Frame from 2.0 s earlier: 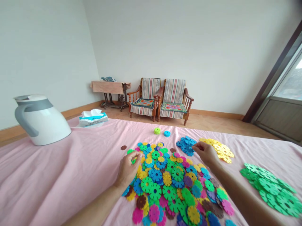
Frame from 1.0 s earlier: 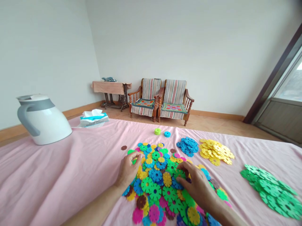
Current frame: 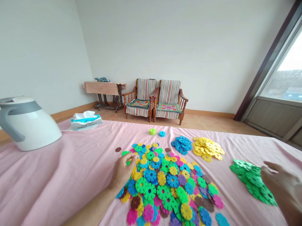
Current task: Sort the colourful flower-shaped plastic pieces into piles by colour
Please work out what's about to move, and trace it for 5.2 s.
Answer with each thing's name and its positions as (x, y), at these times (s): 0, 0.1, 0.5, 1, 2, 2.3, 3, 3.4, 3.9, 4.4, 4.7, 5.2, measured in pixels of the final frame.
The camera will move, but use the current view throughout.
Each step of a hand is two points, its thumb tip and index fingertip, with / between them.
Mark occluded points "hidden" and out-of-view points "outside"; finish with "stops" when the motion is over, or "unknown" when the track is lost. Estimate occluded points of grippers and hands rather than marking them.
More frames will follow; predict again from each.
green flower piece: (233, 175) (241, 176) (274, 177) stops
green flower piece: (166, 166) (166, 166) (166, 166) (166, 166) (166, 166) (166, 166) (166, 166) (167, 167) (242, 161) hidden hidden hidden

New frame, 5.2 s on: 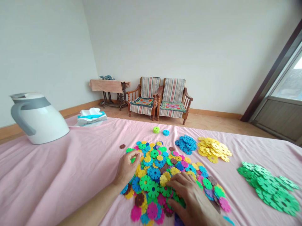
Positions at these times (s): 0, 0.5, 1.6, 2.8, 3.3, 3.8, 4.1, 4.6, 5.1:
green flower piece: (176, 200) (169, 200) hidden hidden hidden hidden hidden hidden hidden
left hand: (142, 154)/(144, 155) (141, 154)/(144, 156) (141, 154)/(143, 157) (142, 154)/(144, 157) (142, 154)/(143, 156) (148, 164)/(150, 167) outside outside (147, 163)/(150, 165)
right hand: (170, 197)/(167, 192) (170, 189)/(166, 192) (260, 165)/(259, 164) outside outside outside outside (202, 207)/(184, 199) (187, 193)/(177, 187)

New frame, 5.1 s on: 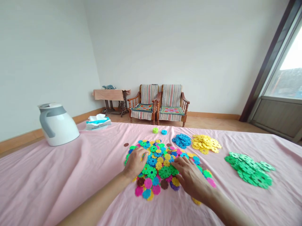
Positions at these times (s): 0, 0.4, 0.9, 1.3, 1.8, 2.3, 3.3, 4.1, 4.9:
green flower piece: (174, 169) (174, 169) (175, 168) (182, 168) (260, 164) hidden hidden hidden hidden
green flower piece: (165, 172) (165, 172) (165, 172) (165, 172) (165, 172) (165, 172) (224, 149) hidden hidden
left hand: (147, 153)/(150, 155) (139, 150)/(141, 151) (140, 149)/(141, 151) (139, 149)/(140, 150) (140, 149)/(141, 150) (140, 150)/(142, 151) stops
right hand: (179, 173)/(171, 170) (178, 169)/(175, 174) (176, 171)/(172, 165) (184, 161)/(185, 163) (265, 163)/(267, 163) unknown

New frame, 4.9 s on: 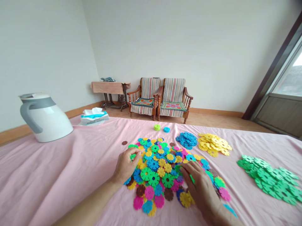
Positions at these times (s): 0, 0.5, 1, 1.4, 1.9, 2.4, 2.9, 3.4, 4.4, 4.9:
green flower piece: (192, 179) (235, 164) hidden hidden hidden hidden hidden hidden hidden hidden
green flower piece: (168, 180) (168, 180) (168, 180) (168, 181) (203, 171) (232, 163) hidden hidden hidden hidden
green flower piece: (154, 180) (154, 180) (154, 180) (154, 180) (154, 180) (154, 180) (154, 180) (160, 182) (174, 186) (217, 160)
left hand: (141, 152)/(143, 155) (142, 153)/(144, 155) (142, 153)/(143, 155) (142, 153)/(144, 156) (144, 156)/(146, 158) (144, 155)/(145, 157) (144, 155)/(145, 157) (143, 155)/(145, 157) (150, 162)/(152, 165) (150, 164)/(154, 162)
right hand: (182, 170)/(179, 175) (239, 161)/(238, 167) (226, 158)/(222, 155) (168, 185)/(167, 185) (175, 180)/(175, 188) (240, 161)/(239, 169) (208, 160)/(204, 161) (157, 190)/(144, 178) (175, 192)/(167, 183) (218, 158)/(215, 159)

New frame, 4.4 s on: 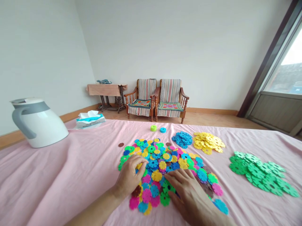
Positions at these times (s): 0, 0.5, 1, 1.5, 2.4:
green flower piece: (169, 185) (210, 158) hidden hidden hidden
left hand: (145, 163)/(148, 166) (146, 165)/(149, 162) (149, 168)/(152, 161) (152, 167)/(156, 165) (174, 134)/(175, 138)
right hand: (170, 190)/(162, 182) (211, 155)/(208, 156) (207, 158)/(203, 157) (186, 172)/(184, 177) (187, 171)/(180, 172)

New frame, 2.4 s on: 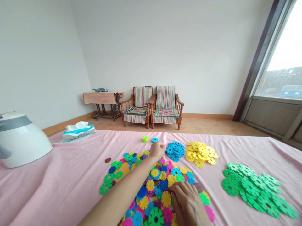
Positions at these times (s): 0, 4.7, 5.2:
left hand: (165, 147)/(166, 151) (152, 135)/(151, 134) (154, 135)/(151, 133)

